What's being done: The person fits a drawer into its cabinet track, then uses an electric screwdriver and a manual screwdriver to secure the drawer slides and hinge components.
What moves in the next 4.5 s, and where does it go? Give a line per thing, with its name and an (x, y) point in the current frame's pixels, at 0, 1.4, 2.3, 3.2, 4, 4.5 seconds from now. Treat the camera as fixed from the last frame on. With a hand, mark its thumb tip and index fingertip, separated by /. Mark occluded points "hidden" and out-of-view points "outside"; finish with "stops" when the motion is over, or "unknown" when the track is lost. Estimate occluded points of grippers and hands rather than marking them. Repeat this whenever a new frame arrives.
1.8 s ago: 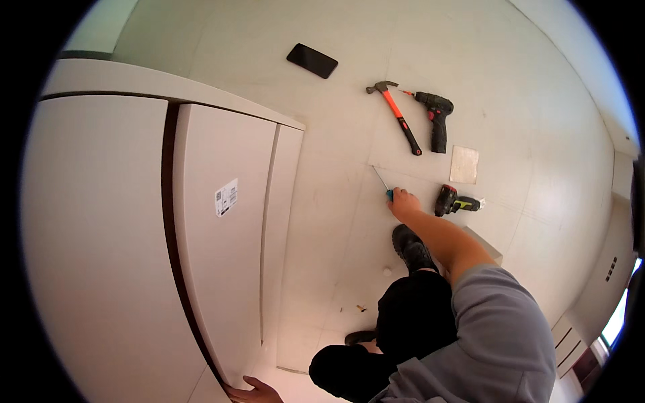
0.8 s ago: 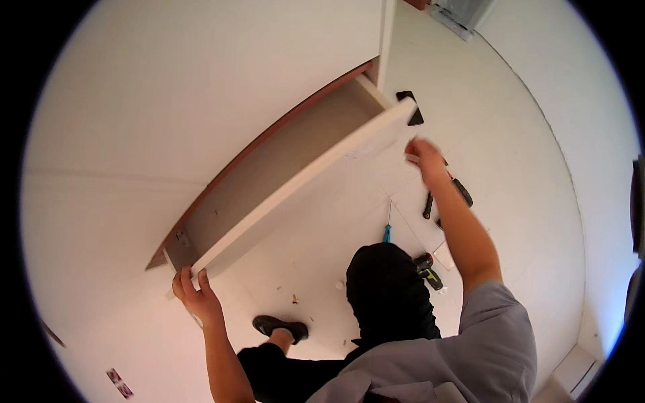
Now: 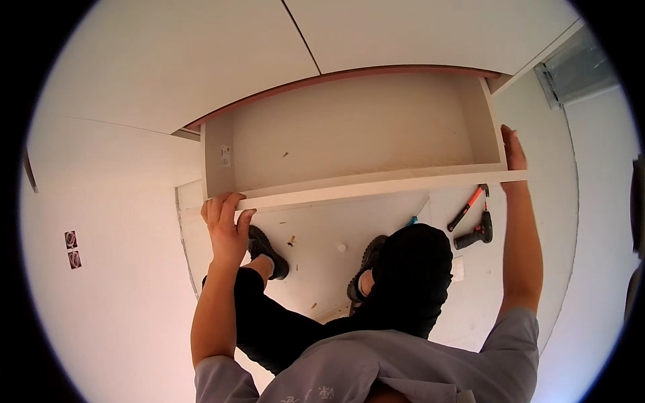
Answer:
white drawer with tall labelled front: (353, 141) (352, 127) (346, 90) (336, 98) stops
left hand: (251, 209)/(241, 198) (229, 152)/(221, 137) (273, 118)/(290, 97) (315, 135)/(340, 114) (338, 144)/(358, 127) (247, 154)/(221, 150)
right hand: (517, 130)/(502, 125) (522, 200)/(510, 193) (472, 235)/(462, 232) (410, 233)/(408, 236) (428, 255)/(429, 255) (474, 247)/(476, 247)

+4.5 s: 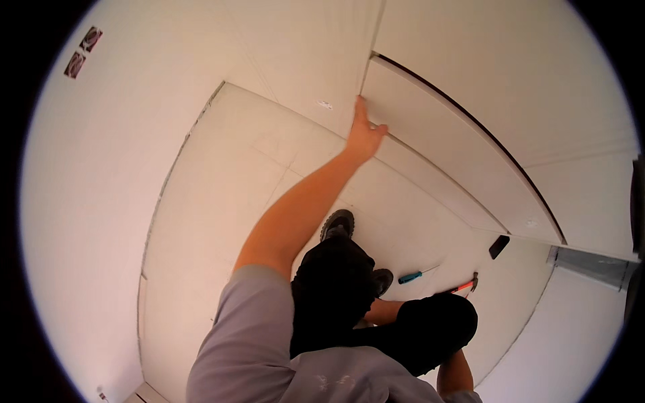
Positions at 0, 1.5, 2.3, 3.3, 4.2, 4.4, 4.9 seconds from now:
white drawer with label inside: (438, 186) (440, 186) (452, 221) (453, 204) stops
black and green electric screwdriver: (397, 316) (397, 316) (397, 316) (457, 314) (473, 237) (471, 233) (461, 217)
long metal screw: hidden hidden (458, 192) (458, 192) (446, 217) (454, 217) (439, 220)
left hand: (383, 126)/(358, 96) (390, 170)/(397, 160) (377, 207)/(391, 200) (421, 201)/(428, 199) (422, 216)/(423, 216) (429, 218)/(431, 218) (421, 222)/(423, 223)
right hand: (444, 322)/(443, 322) (426, 309)/(427, 308) (416, 313)/(414, 317) (434, 325)/(441, 321) (460, 251)/(461, 252) (459, 247)/(460, 247) (455, 233)/(463, 230)

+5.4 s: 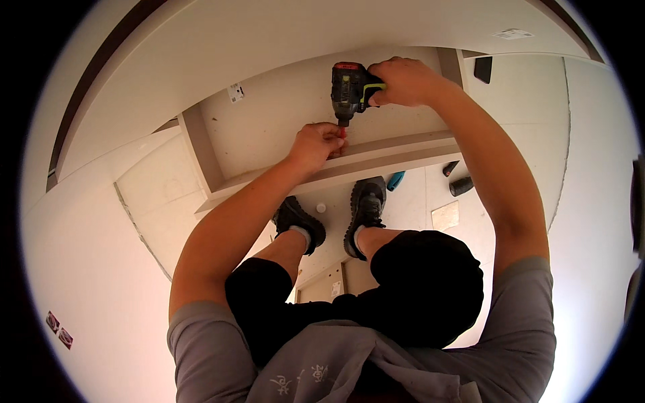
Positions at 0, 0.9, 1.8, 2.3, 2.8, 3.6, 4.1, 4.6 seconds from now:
black and green electric screwdriver: (352, 90) (342, 91) (342, 90) (339, 93) (344, 97) (341, 98) (349, 97) (345, 102)
left hand: (341, 141)/(343, 138) (341, 142)/(344, 140) (343, 143)/(344, 141) (322, 98)/(327, 101) (338, 76)/(335, 79) (338, 80)/(330, 77) (329, 68)/(335, 76) (321, 73)/(331, 82)
right hand: (377, 101)/(382, 85) (370, 100)/(371, 83) (371, 101)/(373, 84) (369, 105)/(367, 85) (369, 110)/(363, 85) (371, 109)/(364, 81) (374, 107)/(360, 78) (369, 109)/(354, 82)

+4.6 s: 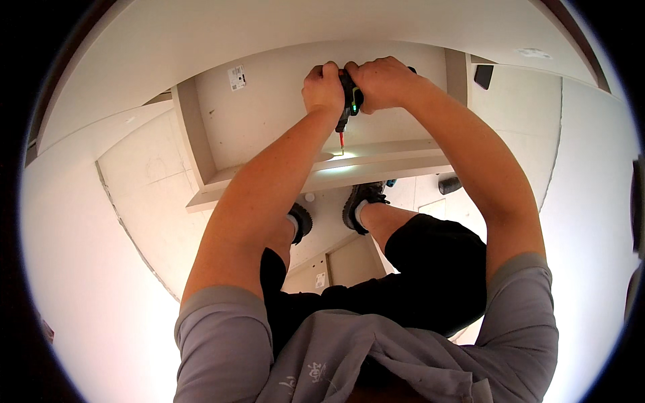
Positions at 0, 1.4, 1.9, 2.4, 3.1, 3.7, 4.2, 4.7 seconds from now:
black and green electric screwdriver: (350, 97) (339, 99) (340, 99) (338, 102) (344, 102) (340, 102) (390, 90) (400, 92)
left hand: (329, 65)/(336, 74) (311, 178)/(317, 157) (310, 178)/(315, 159) (309, 177)/(315, 157) (310, 181)/(316, 159) (310, 185)/(316, 160) (233, 111)/(232, 99) (245, 113)/(248, 108)
right hand: (372, 105)/(360, 77) (373, 107)/(355, 75) (373, 105)/(355, 76) (371, 112)/(352, 77) (373, 117)/(355, 78) (371, 118)/(352, 81) (400, 116)/(399, 76) (398, 126)/(406, 80)

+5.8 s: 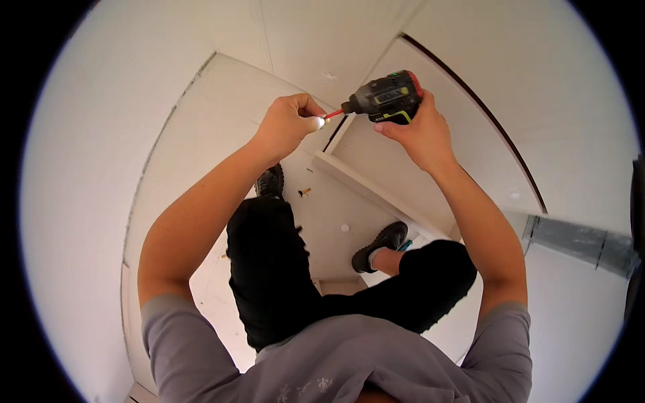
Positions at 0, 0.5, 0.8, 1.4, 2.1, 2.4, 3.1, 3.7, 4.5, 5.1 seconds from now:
black and green electric screwdriver: (389, 98) (385, 118) (380, 114) (383, 122) (390, 127) (392, 128) (394, 133) (397, 132) stops
short metal screw: (324, 118) (394, 150) (401, 150) (407, 154) (414, 156) stops
left hand: (317, 121)/(319, 116) (388, 154)/(391, 146) (396, 160)/(402, 149) (403, 166)/(411, 156) (412, 166)/(419, 161) (414, 168)/(420, 163) (416, 167)/(421, 164) (418, 165)/(424, 162) (422, 165)/(425, 166) (421, 169)/(427, 168)
right hand: (379, 126)/(414, 96) (403, 120)/(396, 102) (400, 115)/(387, 94) (394, 114)/(390, 110) (411, 124)/(395, 110) (413, 126)/(396, 112) (412, 124)/(397, 115) (416, 125)/(401, 115) (421, 126)/(405, 116) (423, 127)/(409, 118)

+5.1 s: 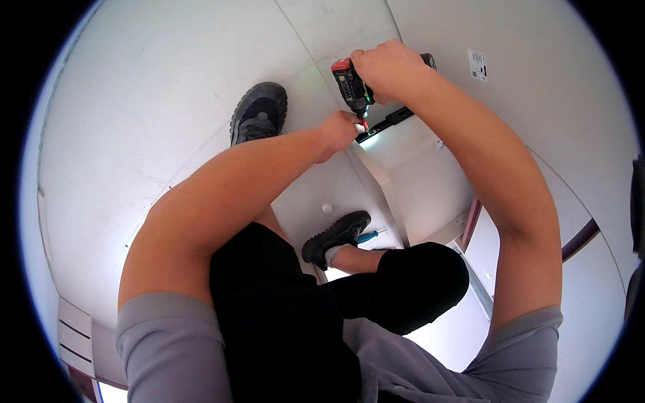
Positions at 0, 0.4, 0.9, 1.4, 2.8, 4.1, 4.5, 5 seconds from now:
black and green electric screwdriver: (354, 85) (356, 87) (355, 92) (475, 200) (424, 345) (437, 332) (434, 337) (435, 338)
left hand: (361, 134)/(367, 131) (360, 134)/(368, 130) (362, 133)/(361, 136) (355, 203)/(355, 191) (451, 306)/(461, 286) (594, 143)/(592, 139) (589, 137)/(593, 130) (591, 220)/(591, 221)
right hand: (389, 90)/(373, 68) (389, 92)/(374, 71) (385, 93)/(368, 67) (463, 234)/(504, 189) (410, 358)/(420, 337) (433, 346)/(432, 322) (430, 351)/(428, 327) (430, 350)/(430, 329)

